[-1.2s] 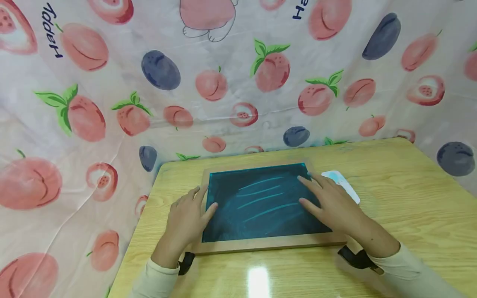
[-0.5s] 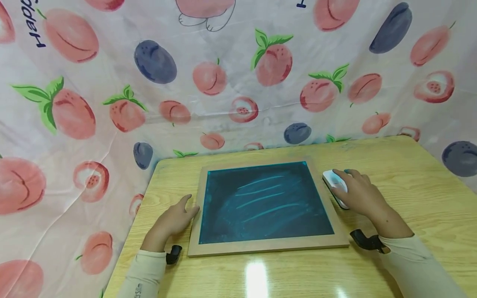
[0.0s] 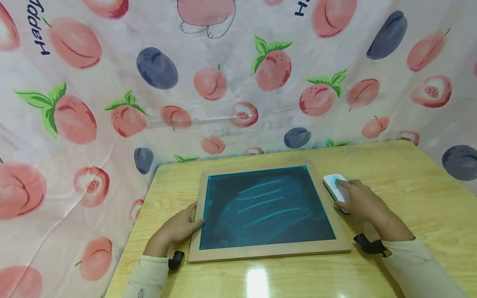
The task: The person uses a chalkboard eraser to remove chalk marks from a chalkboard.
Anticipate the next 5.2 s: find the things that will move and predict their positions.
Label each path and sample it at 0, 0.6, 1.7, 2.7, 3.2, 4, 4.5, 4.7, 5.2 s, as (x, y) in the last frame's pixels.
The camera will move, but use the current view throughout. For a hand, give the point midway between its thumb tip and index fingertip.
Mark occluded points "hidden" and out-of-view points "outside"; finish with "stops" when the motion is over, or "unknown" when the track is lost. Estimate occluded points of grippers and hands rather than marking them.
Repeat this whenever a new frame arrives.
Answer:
white chalkboard eraser: (339, 192) (339, 192) (331, 191) (317, 206) (308, 213) (319, 206) (318, 207) (309, 212) (291, 231)
right hand: (337, 192) (339, 194) (330, 191) (313, 207) (304, 216) (312, 207) (311, 208) (303, 214) (286, 234)

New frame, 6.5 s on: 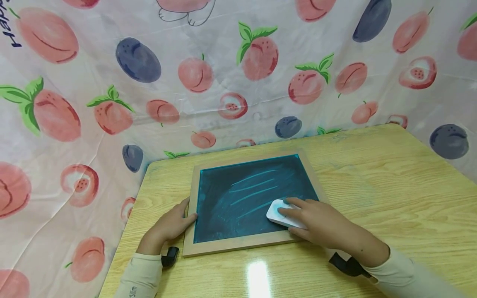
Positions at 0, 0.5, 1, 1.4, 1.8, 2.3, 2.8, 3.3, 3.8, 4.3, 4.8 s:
white chalkboard eraser: (287, 214) (297, 201) (304, 195) (291, 204) (278, 217) (299, 194) (300, 192) (283, 204) (276, 209) (297, 192) (297, 193)
right hand: (284, 219) (294, 205) (302, 198) (289, 209) (277, 221) (298, 197) (298, 196) (281, 213) (275, 217) (294, 198) (293, 199)

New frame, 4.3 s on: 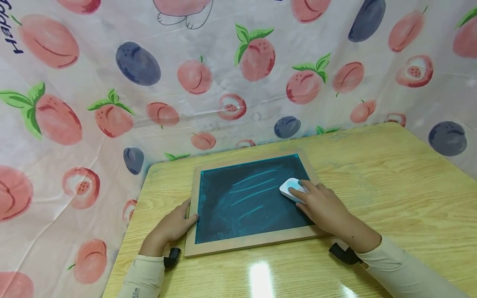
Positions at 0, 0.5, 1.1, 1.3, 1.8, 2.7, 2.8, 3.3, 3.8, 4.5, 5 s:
white chalkboard eraser: (297, 191) (297, 192) (265, 223) (265, 222) (290, 196) (278, 202) (269, 208) (251, 220) (291, 187) (293, 185) (262, 212)
right hand: (294, 197) (293, 199) (265, 232) (265, 232) (288, 202) (275, 210) (267, 216) (248, 229) (288, 193) (289, 190) (261, 222)

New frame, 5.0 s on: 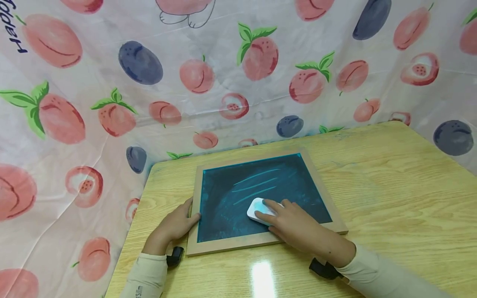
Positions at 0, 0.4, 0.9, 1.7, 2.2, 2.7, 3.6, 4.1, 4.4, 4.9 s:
white chalkboard eraser: (265, 212) (267, 211) (297, 185) (259, 211) (277, 194) (290, 185) (241, 213) (279, 188) (287, 183) (274, 190)
right hand: (264, 221) (265, 220) (292, 189) (256, 219) (271, 199) (285, 189) (237, 220) (273, 193) (282, 188) (267, 196)

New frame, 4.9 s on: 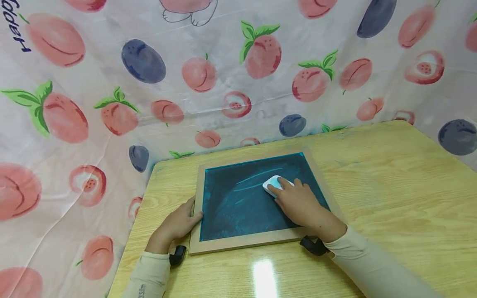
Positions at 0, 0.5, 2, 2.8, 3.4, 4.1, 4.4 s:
white chalkboard eraser: (279, 187) (235, 214) (289, 177) (262, 189) (288, 175) (259, 186) (236, 198)
right hand: (272, 193) (231, 222) (283, 181) (258, 195) (283, 179) (253, 193) (231, 205)

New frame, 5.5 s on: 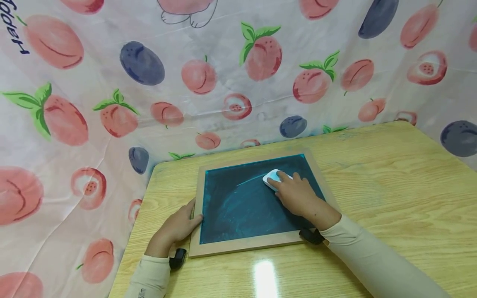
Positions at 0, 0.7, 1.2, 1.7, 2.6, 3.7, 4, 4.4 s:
white chalkboard eraser: (278, 180) (252, 200) (268, 187) (297, 170) (263, 188) (291, 168) (278, 174) (252, 193)
right hand: (272, 186) (247, 207) (264, 194) (291, 175) (259, 194) (287, 172) (273, 179) (249, 199)

